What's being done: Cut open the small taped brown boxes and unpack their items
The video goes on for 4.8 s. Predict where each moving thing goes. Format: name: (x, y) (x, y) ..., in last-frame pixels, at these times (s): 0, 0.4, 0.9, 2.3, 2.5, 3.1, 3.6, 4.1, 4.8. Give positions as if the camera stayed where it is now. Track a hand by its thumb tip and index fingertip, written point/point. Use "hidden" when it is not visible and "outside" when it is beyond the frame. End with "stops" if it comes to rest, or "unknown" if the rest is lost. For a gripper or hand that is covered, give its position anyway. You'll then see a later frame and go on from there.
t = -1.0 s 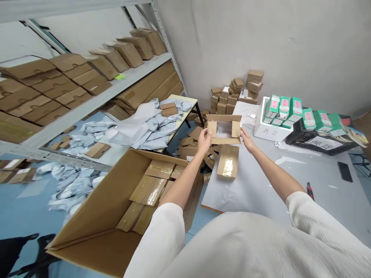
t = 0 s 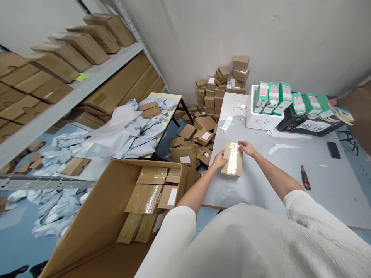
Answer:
small taped brown box: (232, 159) (256, 161) (281, 162) (283, 162) (282, 161) (281, 162) (276, 163) stops
red and black utility knife: (305, 178) (305, 178) (305, 178) (308, 177) (305, 175) (309, 167) (288, 158) (278, 159) (276, 159)
left hand: (227, 161)/(226, 151) (247, 162)/(245, 152) (267, 158)/(262, 152) (263, 163)/(259, 155) (262, 164)/(258, 155) stops
right hand: (240, 146)/(237, 142) (261, 150)/(258, 145) (288, 157)/(284, 152) (297, 168)/(295, 167) (300, 174)/(299, 173) (304, 170)/(304, 167) (285, 159)/(280, 157) (276, 160)/(272, 159) (275, 159)/(272, 159)

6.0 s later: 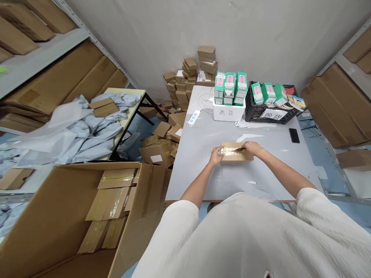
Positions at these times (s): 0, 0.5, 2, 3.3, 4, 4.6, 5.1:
red and black utility knife: (238, 150) (242, 149) (262, 152) (252, 155) (255, 158) (256, 159) (252, 152)
left hand: (223, 154)/(224, 147) (231, 158)/(232, 147) (239, 162)/(242, 154) (233, 163)/(236, 154) stops

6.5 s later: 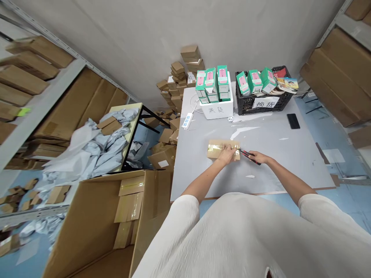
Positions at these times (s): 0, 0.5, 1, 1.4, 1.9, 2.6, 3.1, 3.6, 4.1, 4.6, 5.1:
red and black utility knife: (249, 156) (251, 155) (251, 151) (251, 151) (249, 154) (249, 154) (258, 146) (236, 141) (234, 150) (230, 136) (234, 135)
left hand: (234, 160)/(236, 150) (234, 161)/(237, 151) (235, 160)/(236, 150) (232, 149)/(236, 143) (232, 148)/(235, 141) (232, 149)/(234, 141) (232, 149)/(234, 141) (228, 158)/(227, 148) (217, 154)/(222, 151) (236, 158)/(228, 146) (234, 163)/(231, 146)
right hand: (246, 157)/(248, 157) (247, 157)/(249, 158) (249, 153)/(251, 154) (251, 153)/(249, 151) (250, 157)/(246, 152) (250, 156)/(247, 150) (259, 150)/(257, 144) (237, 145)/(236, 141) (235, 153)/(236, 151) (231, 140)/(231, 137) (235, 139)/(236, 138)

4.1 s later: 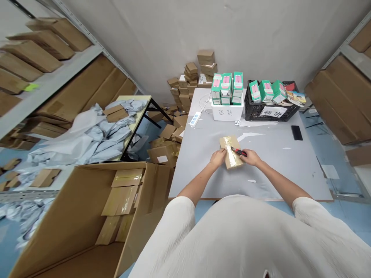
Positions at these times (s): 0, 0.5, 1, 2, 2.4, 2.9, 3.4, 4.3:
small taped brown box: (231, 152) (231, 149) (231, 150) (224, 149) stops
red and black utility knife: (239, 152) (236, 138) (240, 138) (247, 147) (247, 148) (248, 148) (247, 148) (249, 152)
left hand: (223, 155)/(227, 153) (240, 160)/(233, 148) (238, 166)/(236, 149) (233, 157)/(234, 148) (233, 157)/(234, 149) (233, 158)/(234, 150) (233, 158)/(234, 150) (230, 148)/(234, 140)
right hand: (241, 156)/(241, 154) (237, 142)/(237, 140) (241, 142)/(242, 142) (248, 149)/(247, 150) (249, 151)/(249, 150) (251, 149)/(248, 149) (248, 149)/(246, 150) (250, 152)/(246, 151)

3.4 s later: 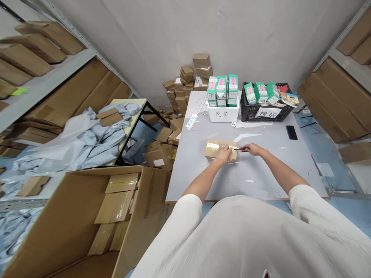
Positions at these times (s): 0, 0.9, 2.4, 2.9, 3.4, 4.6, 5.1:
red and black utility knife: (244, 149) (246, 153) (244, 153) (245, 152) (252, 146) (259, 156) (259, 156)
left hand: (230, 160)/(231, 151) (227, 149)/(231, 141) (228, 148)/(230, 142) (228, 150)/(230, 143) (228, 150)/(229, 144) (227, 152)/(227, 145) (212, 156)/(209, 147)
right hand: (245, 150)/(243, 151) (247, 153)/(243, 152) (244, 155)/(242, 150) (246, 154)/(244, 150) (254, 150)/(253, 146) (246, 151)/(246, 148) (236, 153)/(233, 143)

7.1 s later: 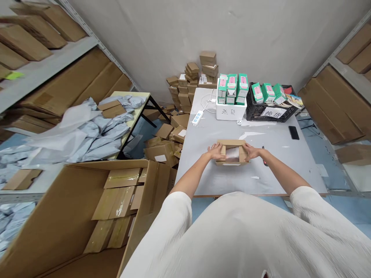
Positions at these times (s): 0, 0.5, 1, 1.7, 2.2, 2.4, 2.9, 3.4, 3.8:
left hand: (227, 158)/(223, 144) (224, 170)/(228, 150) (222, 164)/(222, 149) (221, 168)/(221, 146) (221, 163)/(221, 142) stops
right hand: (245, 162)/(241, 144) (243, 165)/(239, 145) (238, 155)/(239, 146) (239, 155)/(239, 146) (248, 146)/(250, 135) (253, 147)/(255, 140) (249, 145)/(247, 142) (223, 157)/(220, 158) (226, 159)/(223, 158)

